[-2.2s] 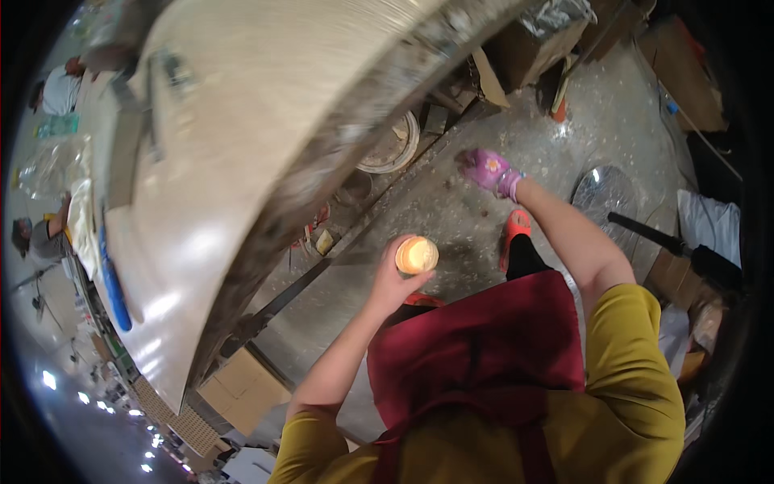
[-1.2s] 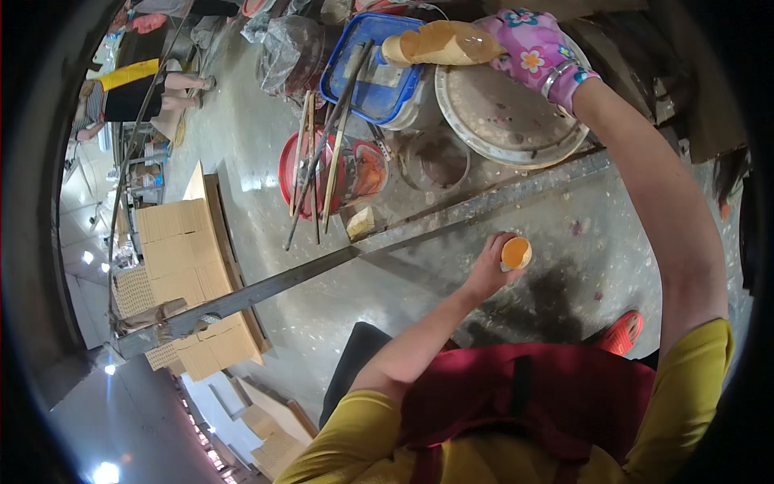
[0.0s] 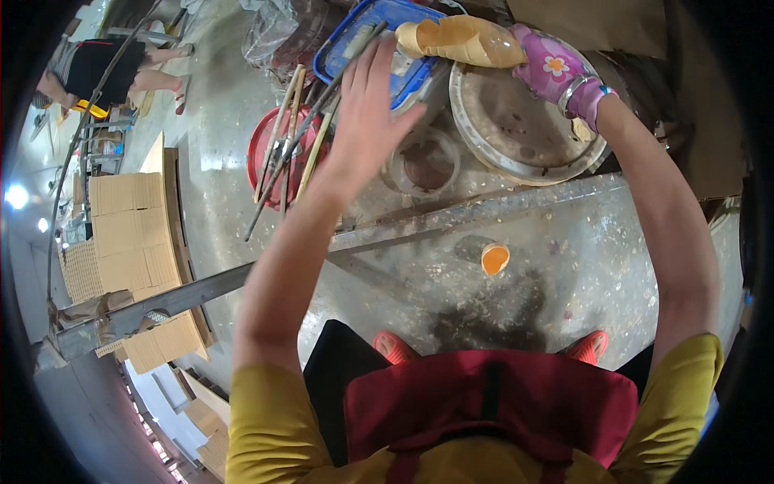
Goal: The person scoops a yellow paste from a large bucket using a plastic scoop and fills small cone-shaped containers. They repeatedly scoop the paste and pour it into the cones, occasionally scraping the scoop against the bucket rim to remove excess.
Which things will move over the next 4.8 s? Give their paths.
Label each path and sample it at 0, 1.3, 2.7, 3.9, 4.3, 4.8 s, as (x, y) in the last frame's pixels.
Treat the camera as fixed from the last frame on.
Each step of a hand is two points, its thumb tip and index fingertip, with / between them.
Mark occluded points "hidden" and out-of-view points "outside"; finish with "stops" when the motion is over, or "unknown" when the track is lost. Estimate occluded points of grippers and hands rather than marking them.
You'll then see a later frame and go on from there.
cut plastic bottle scoop: (474, 41) (641, 113) (677, 127) (598, 147) (594, 166) (563, 163)
round grey-white bucket lid: (527, 111) (525, 101) (309, 60) (315, 86) stops
left hand: (420, 105)/(390, 38) (441, 109)/(422, 131) (277, 120)/(287, 131) (598, 195)/(568, 140) (590, 203)/(554, 143) (571, 210)/(531, 154)
right hand: (520, 68)/(514, 38) (636, 160)/(638, 133) (687, 174)/(676, 147) (597, 193)/(611, 135) (626, 221)/(627, 127) (629, 204)/(628, 147)

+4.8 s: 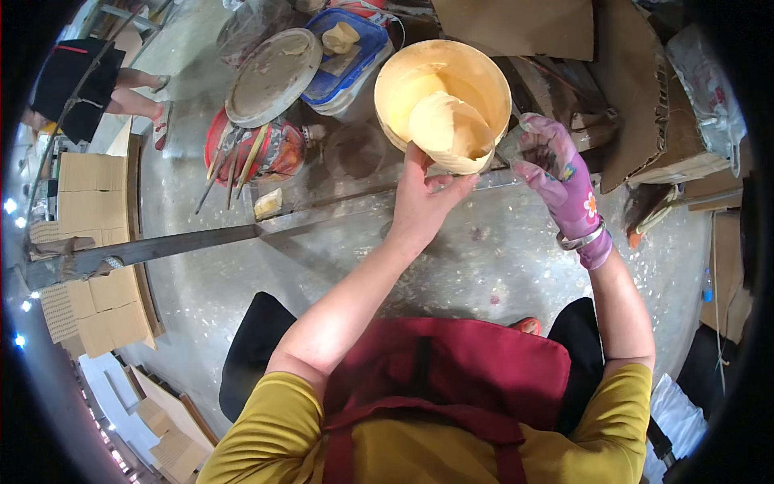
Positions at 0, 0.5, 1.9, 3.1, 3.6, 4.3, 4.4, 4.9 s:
small paste-coated plastic cup: (415, 239) (415, 239) (415, 239) (417, 242) (395, 230) (356, 191) (349, 180) (394, 89)
cut plastic bottle scoop: (452, 131) (458, 146) (420, 164) (458, 101) (437, 104) (453, 69) (458, 68) (499, 63)
left hand: (470, 177)/(437, 132) (485, 193)/(456, 148) (416, 181)/(406, 143) (420, 260)/(423, 223) (407, 249)/(400, 214) (374, 211)/(357, 171) (370, 201)/(350, 161) (405, 112)/(383, 76)
right hand: (519, 164)/(523, 122) (498, 189)/(491, 148) (453, 220)/(470, 148) (488, 85)/(484, 80) (463, 103)/(462, 92) (486, 83)/(487, 62) (492, 96)/(494, 65) (536, 99)/(538, 65)

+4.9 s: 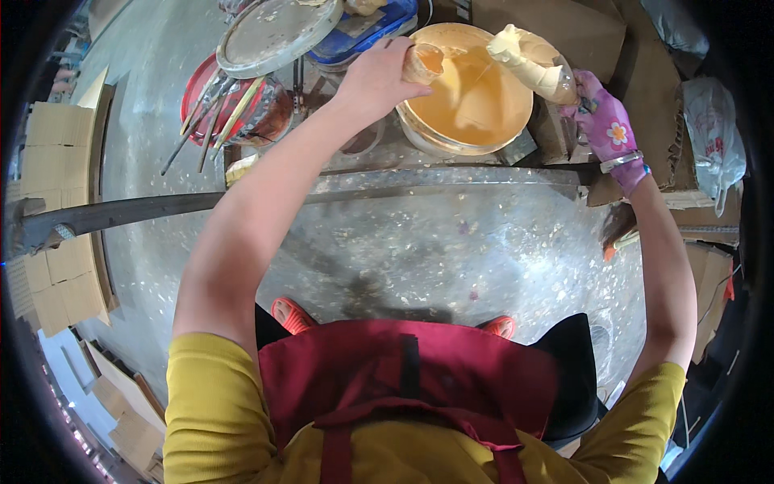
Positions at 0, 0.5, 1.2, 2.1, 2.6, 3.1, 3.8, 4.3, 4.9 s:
small paste-coated plastic cup: (422, 63) (468, 79) (472, 86) (478, 94) (478, 94) (478, 94) (457, 87) (399, 63) (389, 71)
cut plastic bottle scoop: (532, 64) (537, 67) (531, 60) (533, 59) (532, 58) (530, 58) (531, 71) (473, 85) (476, 114)
left hand: (426, 89)/(408, 47) (473, 109)/(456, 61) (476, 117)/(461, 67) (478, 123)/(467, 75) (479, 123)/(469, 77) (482, 122)/(470, 75) (464, 118)/(441, 78) (414, 92)/(397, 49) (405, 103)/(385, 58)
right hand: (562, 107)/(569, 76) (590, 93)/(580, 49) (610, 67)/(572, 19) (603, 55)/(563, 13) (606, 49)/(565, 9) (604, 51)/(558, 9) (562, 118)/(563, 89) (499, 62)/(504, 69) (492, 80)/(496, 81)

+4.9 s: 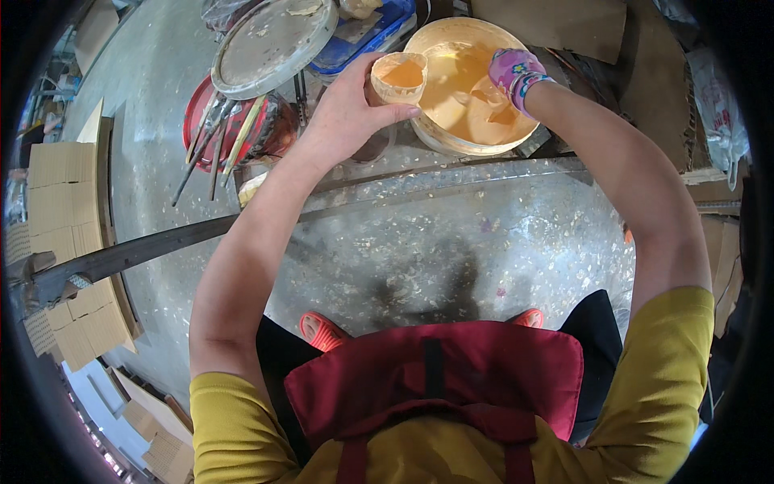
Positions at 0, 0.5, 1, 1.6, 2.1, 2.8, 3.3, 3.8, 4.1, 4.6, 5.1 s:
small paste-coated plastic cup: (398, 79) (393, 83) (372, 64) (416, 60) (461, 66) (471, 78) (474, 85) (473, 86) (469, 88) (475, 87) (479, 88)
cut plastic bottle scoop: (486, 109) (461, 107) (450, 74) (520, 38) (521, 34) (532, 45) (534, 48) (525, 43) (519, 42) (526, 41) (528, 37)
left hand: (419, 111)/(390, 64) (414, 114)/(383, 66) (395, 97)/(370, 52) (425, 88)/(404, 44) (472, 98)/(446, 53) (480, 110)/(459, 63) (483, 119)/(466, 71) (482, 120)/(468, 71) (478, 121)/(463, 74) (483, 119)/(471, 74) (488, 122)/(476, 75)
right hand: (499, 72)/(503, 73) (494, 101)/(490, 100) (487, 95)/(482, 78) (564, 74)/(551, 54) (588, 76)/(566, 46) (599, 46)/(578, 8) (602, 32)/(580, 5) (589, 10)/outside (583, 7)/outside (585, 11)/outside (585, 5)/outside

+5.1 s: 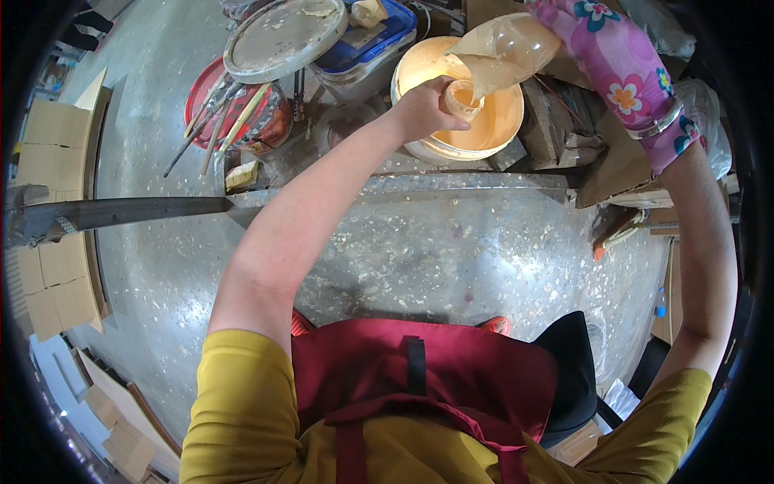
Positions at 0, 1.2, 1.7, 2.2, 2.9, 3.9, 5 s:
small paste-coated plastic cup: (463, 99) (462, 98) (461, 93) (462, 90) (445, 86) (390, 81) (413, 72)
cut plastic bottle scoop: (507, 53) (503, 51) (506, 50) (514, 51) (524, 72) (440, 111) (520, 56)
left hand: (468, 129)/(462, 88) (467, 126)/(455, 85) (466, 119)/(451, 77) (469, 117)/(452, 75) (452, 114)/(432, 74) (404, 108)/(387, 66) (420, 96)/(403, 64)
right hand: (557, 28)/(540, 8) (551, 26)/(544, 13) (542, 6)/(548, 10) (569, 38)/(552, 13) (552, 114)/(552, 96) (470, 119)/(465, 101) (553, 88)/(552, 70)

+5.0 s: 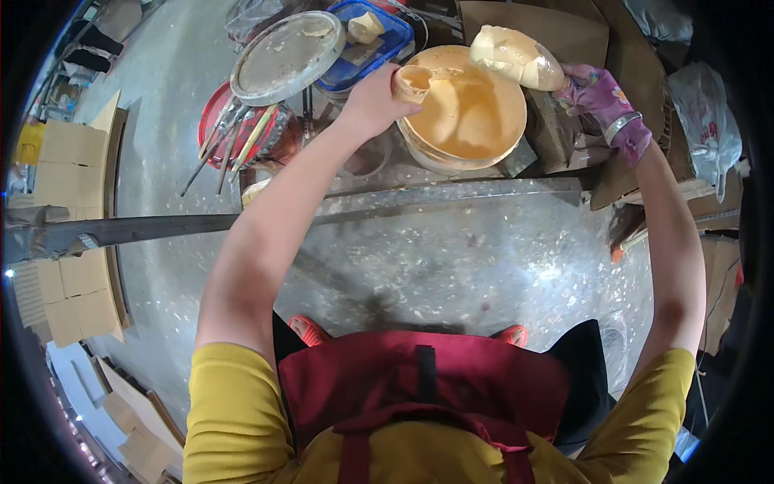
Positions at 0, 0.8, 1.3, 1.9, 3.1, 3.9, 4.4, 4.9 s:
small paste-coated plastic cup: (411, 85) (454, 90) (457, 93) (458, 96) (456, 95) (450, 92) (429, 77) (413, 72)
cut plastic bottle scoop: (516, 58) (507, 58) hidden hidden (492, 48) (504, 51) (486, 111) (451, 126)
left hand: (419, 109)/(402, 77) (462, 117)/(442, 79) (462, 120)/(442, 79) (464, 123)/(444, 83) (462, 122)/(443, 82) (457, 118)/(438, 79) (437, 104)/(418, 71) (420, 97)/(404, 62)
right hand: (552, 87)/(550, 69) (568, 61)/(549, 28) unknown

